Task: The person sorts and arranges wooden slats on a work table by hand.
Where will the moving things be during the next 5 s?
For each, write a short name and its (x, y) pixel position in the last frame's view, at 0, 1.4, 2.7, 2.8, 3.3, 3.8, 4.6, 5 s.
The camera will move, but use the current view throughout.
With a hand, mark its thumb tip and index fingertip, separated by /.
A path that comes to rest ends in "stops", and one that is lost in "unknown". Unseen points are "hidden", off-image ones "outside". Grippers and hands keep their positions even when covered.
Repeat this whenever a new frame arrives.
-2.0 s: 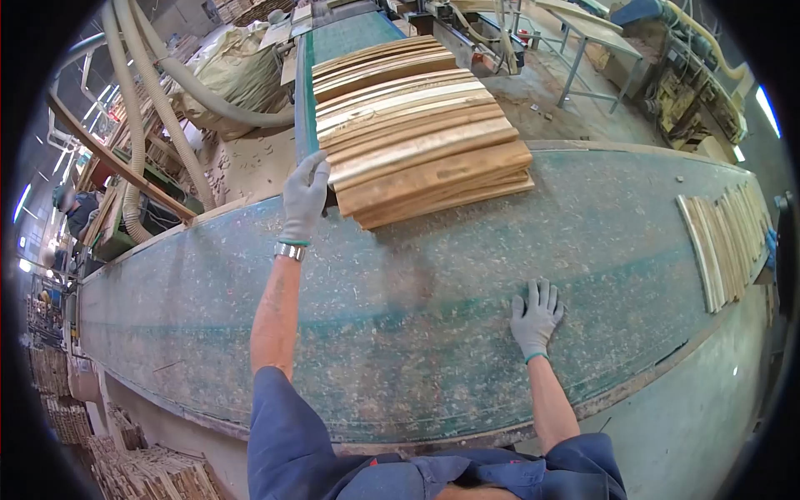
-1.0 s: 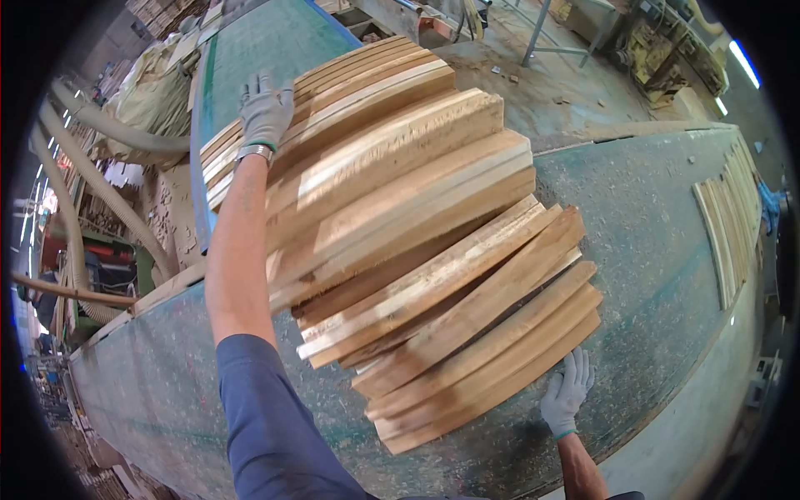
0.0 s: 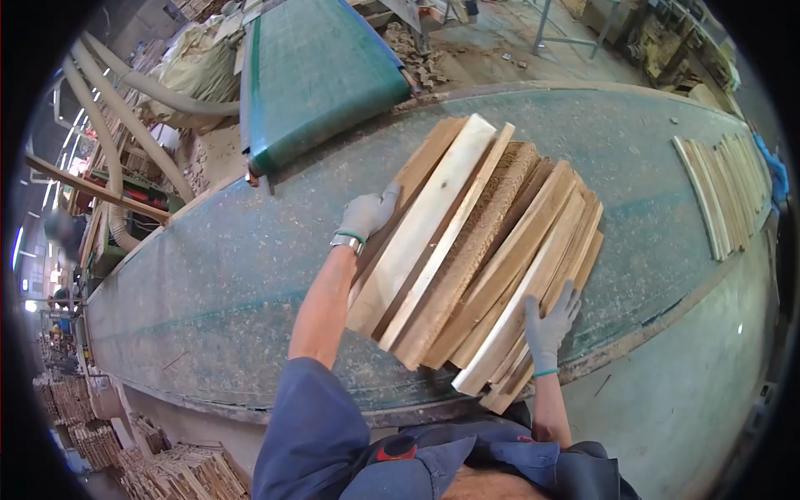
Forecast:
bundle of wooden slats: (475, 256) (584, 275) (583, 247) (583, 247) (554, 240) (513, 246) (551, 247) (561, 239)
set of five wooden slats: hidden (673, 240) (676, 215) (681, 214) (683, 201) (689, 193) (696, 186) (696, 186)
left hand: (395, 186)/(379, 206) (625, 293)/(615, 262) (653, 248)/(640, 227) (651, 238)/(635, 221) (556, 233)/(537, 212) (521, 270)/(479, 264) (612, 246)/(582, 240) (606, 234)/(586, 233)
right hand: (530, 299)/(572, 283) (652, 280)/(659, 252) (675, 273)/(681, 251) (677, 267)/(682, 244) (649, 205)/(651, 188) (677, 193)/(677, 184) (639, 212)/(630, 193) (641, 231)/(643, 210)

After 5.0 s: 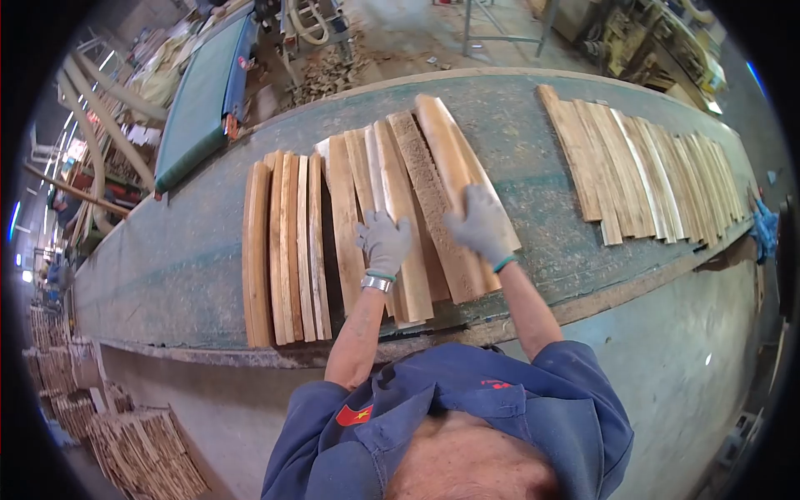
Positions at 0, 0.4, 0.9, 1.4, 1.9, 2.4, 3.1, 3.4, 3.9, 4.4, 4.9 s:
bundle of wooden slats: (369, 225) (333, 238) (306, 240) (313, 237) (307, 241) (314, 237) (306, 236) (293, 242) stops
brown wooden slat: hidden hidden (492, 174) (454, 185) (447, 194) stops
tan wooden slat: hidden hidden (418, 226) (418, 226) (418, 226) (423, 210) (437, 216) (447, 194) (526, 170) stops
pale-edged wooden slat: hidden hidden (352, 228) (353, 227) (349, 234) (380, 227) (353, 237) (335, 239) (216, 286) (214, 297) (214, 297)
dark brown wooden slat: hidden hidden hidden hidden (383, 214) (383, 214) (383, 214) (383, 214) (383, 214) (401, 216) (397, 204)
rough brown wooden slat: hidden hidden hidden hidden hidden hidden (388, 226) (388, 226) (388, 226) (389, 224) (408, 224)
left hand: (403, 219)/(385, 219) (344, 233)/(330, 231) (315, 231)/(298, 224) (386, 238)/(382, 216) (370, 238)/(336, 207) (394, 246)/(374, 205) (365, 268)/(348, 231) (346, 266)/(328, 232) (220, 289)/(204, 272) (396, 239)/(377, 208) (411, 251)/(400, 214)
right hand: (452, 215)/(467, 192) (378, 256)/(375, 226) (472, 218)/(488, 189) (446, 237)/(450, 218) (497, 221)/(507, 194) (421, 246)/(422, 229) (465, 212)/(477, 190) (448, 219)/(452, 197) (404, 224)/(424, 202) (415, 235)/(436, 207) (436, 240)/(458, 214)

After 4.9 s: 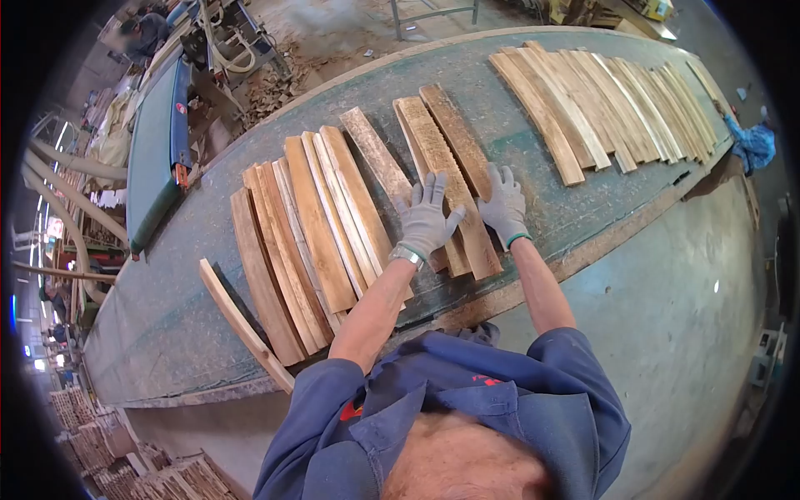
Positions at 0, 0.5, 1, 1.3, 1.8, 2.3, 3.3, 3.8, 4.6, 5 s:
bundle of wooden slats: (319, 237) (319, 237) (319, 237) (319, 237) (319, 237) (319, 237) (310, 241) (291, 253) (269, 261) (269, 261)
dark brown wooden slat: (462, 150) (473, 162) (473, 162) (473, 162) (473, 162) (473, 162) (527, 122) (507, 133) hidden hidden
rough brown wooden slat: (450, 185) (444, 203) (466, 194) (474, 164) (475, 166) (475, 166) (514, 132) (492, 147) hidden hidden
golden wooden slat: (429, 187) (420, 201) (419, 203) (431, 196) (446, 171) (452, 179) (504, 146) (480, 160) hidden hidden
speckled wooden slat: (394, 181) (380, 192) (379, 193) (382, 192) (417, 209) (414, 185) (485, 152) (475, 167) stops
tan wooden slat: hidden hidden hidden hidden hidden hidden hidden (313, 246) (373, 253) (407, 223)
left hand: (463, 210)/(441, 175) (450, 235)/(430, 197) (429, 221)/(401, 194) (438, 223)/(415, 195) (423, 228)/(421, 202) (374, 242)/(362, 216) (370, 266)/(372, 254) (343, 267)/(323, 234) (366, 246)/(345, 222) (379, 258)/(356, 224)
right hand: (480, 196)/(495, 166) (495, 195)/(506, 169) (470, 222)/(474, 193) (449, 194)/(460, 173) (435, 196)/(446, 177) (421, 225)/(426, 196) (483, 178)/(488, 159) (333, 304)/(347, 275) (418, 275)/(404, 257) (434, 255)/(454, 229)

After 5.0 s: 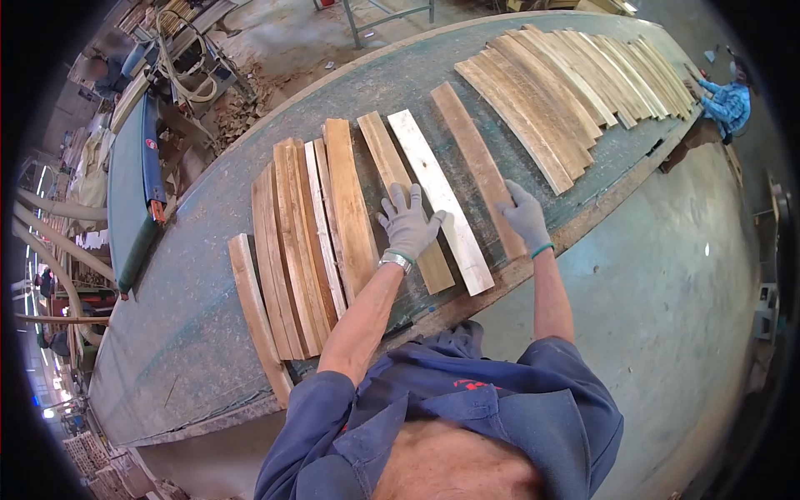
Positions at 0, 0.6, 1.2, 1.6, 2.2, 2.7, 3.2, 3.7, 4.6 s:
bundle of wooden slats: (315, 237) (315, 241) (310, 241) (310, 237) (297, 254) (296, 253) (283, 259) (283, 259) (298, 241)
white wooden slat: (441, 200) (441, 200) (441, 200) (452, 188) (501, 158) stops
tan wooden slat: (406, 200) (401, 202) (408, 205) (416, 189) (468, 153) stops
golden wooden slat: (350, 206) (350, 206) (350, 206) (350, 206) (352, 215) (401, 204) (427, 170) stops
white wooden slat: hidden hidden hidden hidden hidden (349, 217) (353, 200) (369, 209) (407, 171)
pair of golden wooden slats: hidden hidden (293, 248) (291, 251) (292, 254) (294, 265) (208, 335) (216, 339) (216, 339)
left hand: (443, 216)/(412, 186) (357, 238)/(335, 211) (301, 253)/(285, 231) (293, 254)/(268, 238) (312, 266)/(276, 241) (289, 276)/(265, 252) (205, 346)/(191, 326) (232, 306)/(211, 290) (344, 261)/(322, 233)
right hand: (496, 207)/(507, 182) (483, 209)/(484, 186) (427, 243)/(433, 213) (429, 241)/(429, 212) (338, 257)/(360, 214) (385, 262)/(394, 234) (376, 264)/(385, 232) (378, 249)/(378, 224) (380, 267)/(394, 234)

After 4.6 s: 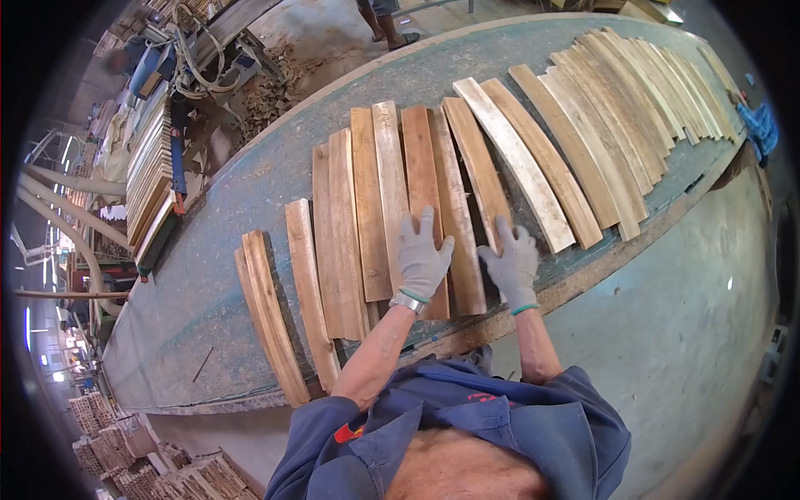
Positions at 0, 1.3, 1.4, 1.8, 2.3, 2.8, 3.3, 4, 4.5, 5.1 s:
bundle of wooden slats: (394, 212) (367, 222) (367, 228) (293, 284) (278, 299) (297, 296) (329, 260) (347, 244) stops
bundle of wooden slats: (152, 181) (152, 181) (152, 181) (152, 181) (152, 181) (152, 181) (152, 181) (160, 258) (182, 256) (170, 322)
pale-edged wooden slat: (310, 294) (310, 294) (310, 294) (310, 294) (288, 299) (266, 306) hidden hidden hidden hidden
pair of golden wooden slats: (269, 319) (269, 319) (269, 319) (269, 319) (266, 324) (263, 330) (275, 289) hidden hidden hidden
left hand: (447, 240)/(426, 206) (373, 239)/(346, 218) (362, 244)/(336, 220) (325, 250)/(308, 240) (270, 332)/(251, 320) (259, 331)/(244, 314) (248, 292)/(250, 272) (126, 224)/(122, 220) (136, 211)/(139, 216) (165, 259)/(172, 262)
right hand: (483, 251)/(501, 217) (393, 226)/(390, 205) (417, 214)/(412, 194) (400, 251)/(398, 225) (369, 297)/(377, 263) (314, 311)/(319, 287) (266, 328)/(255, 305) (238, 280)/(239, 263) (241, 280)/(241, 263) (215, 349)/(236, 339)

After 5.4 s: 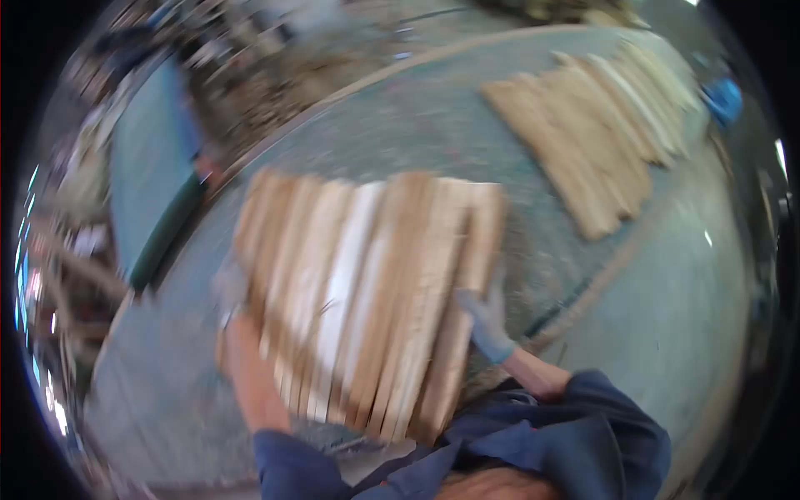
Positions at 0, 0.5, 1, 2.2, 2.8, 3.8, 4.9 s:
bundle of wooden slats: (562, 156) (562, 156) (562, 156) (637, 97) (655, 102) stops
bundle of wooden slats: (362, 300) (335, 303) (327, 320) (377, 235) (511, 190) (488, 200) (488, 200)
left hand: (243, 245)/(240, 251) (242, 343)/(226, 334) (345, 290)/(306, 265) (403, 191)/(368, 186) (584, 173)/(554, 135) (413, 248)/(391, 231) (470, 235)/(444, 201)
right hand: (462, 291)/(493, 259) (360, 244)/(380, 207) (450, 229)/(464, 188) (624, 108)/(631, 103) (590, 217)/(593, 181) (593, 196)/(597, 167) (592, 201)/(598, 171)

